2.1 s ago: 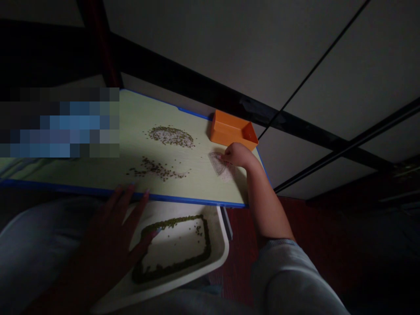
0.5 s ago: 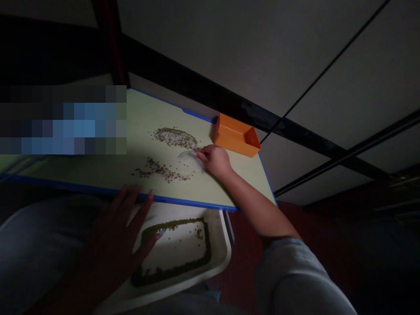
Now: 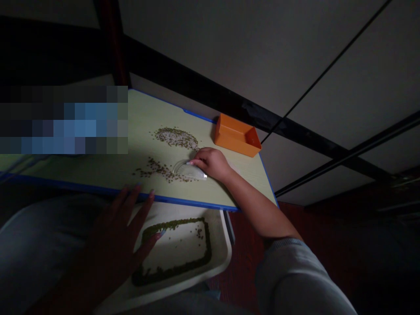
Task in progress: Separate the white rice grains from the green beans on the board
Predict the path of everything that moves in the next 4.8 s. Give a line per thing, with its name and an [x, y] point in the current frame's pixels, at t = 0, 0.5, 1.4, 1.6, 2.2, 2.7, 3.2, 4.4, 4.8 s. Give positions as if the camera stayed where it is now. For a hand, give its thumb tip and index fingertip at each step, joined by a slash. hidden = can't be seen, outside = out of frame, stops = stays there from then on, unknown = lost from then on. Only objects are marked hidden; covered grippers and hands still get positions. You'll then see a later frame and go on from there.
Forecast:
clear plastic protractor: [190, 171] [195, 174] [219, 175] [216, 178] [215, 181] [211, 192] [215, 186] stops
right hand: [187, 163]/[195, 165] [193, 167]/[204, 171] [214, 165]/[219, 169] [213, 169]/[217, 173] [212, 176]/[217, 179] [209, 187]/[215, 190] [213, 182]/[218, 185] stops

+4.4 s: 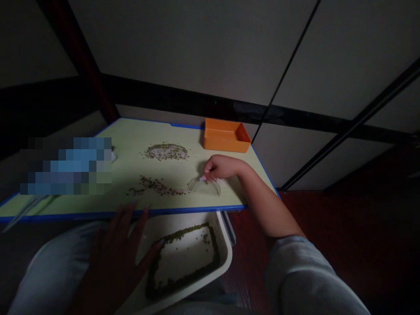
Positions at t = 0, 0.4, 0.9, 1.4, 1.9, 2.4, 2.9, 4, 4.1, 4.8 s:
clear plastic protractor: [204, 186] [205, 188] [201, 193] [202, 186] [199, 187] [198, 187] [202, 185] [196, 185] stops
right hand: [202, 182]/[210, 183] [202, 185]/[210, 186] [199, 190]/[207, 191] [200, 182]/[208, 184] [197, 181]/[205, 185] [199, 182]/[208, 185] [203, 178]/[212, 182] [198, 176]/[208, 180] [195, 178]/[205, 183] [197, 180]/[206, 185]

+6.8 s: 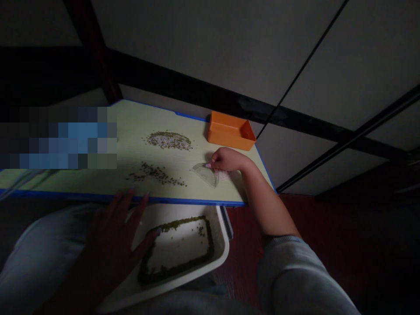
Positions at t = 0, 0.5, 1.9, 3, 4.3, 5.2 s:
clear plastic protractor: [206, 173] [208, 175] [205, 174] [209, 167] [188, 165] [189, 176]
right hand: [208, 166]/[216, 172] [209, 169]/[218, 173] [207, 167]/[216, 172] [210, 161]/[217, 164] [190, 157]/[195, 162] [186, 170]/[195, 173]

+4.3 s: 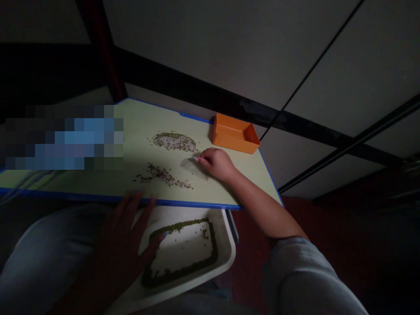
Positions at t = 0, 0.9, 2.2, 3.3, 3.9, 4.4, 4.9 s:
clear plastic protractor: [194, 167] [195, 178] [212, 176] [213, 179] [210, 182] stops
right hand: [196, 159]/[201, 164] [193, 172]/[201, 176] [208, 168]/[214, 173] [207, 172]/[213, 176] [205, 174]/[212, 178] [206, 174]/[213, 178] [207, 171]/[213, 175]

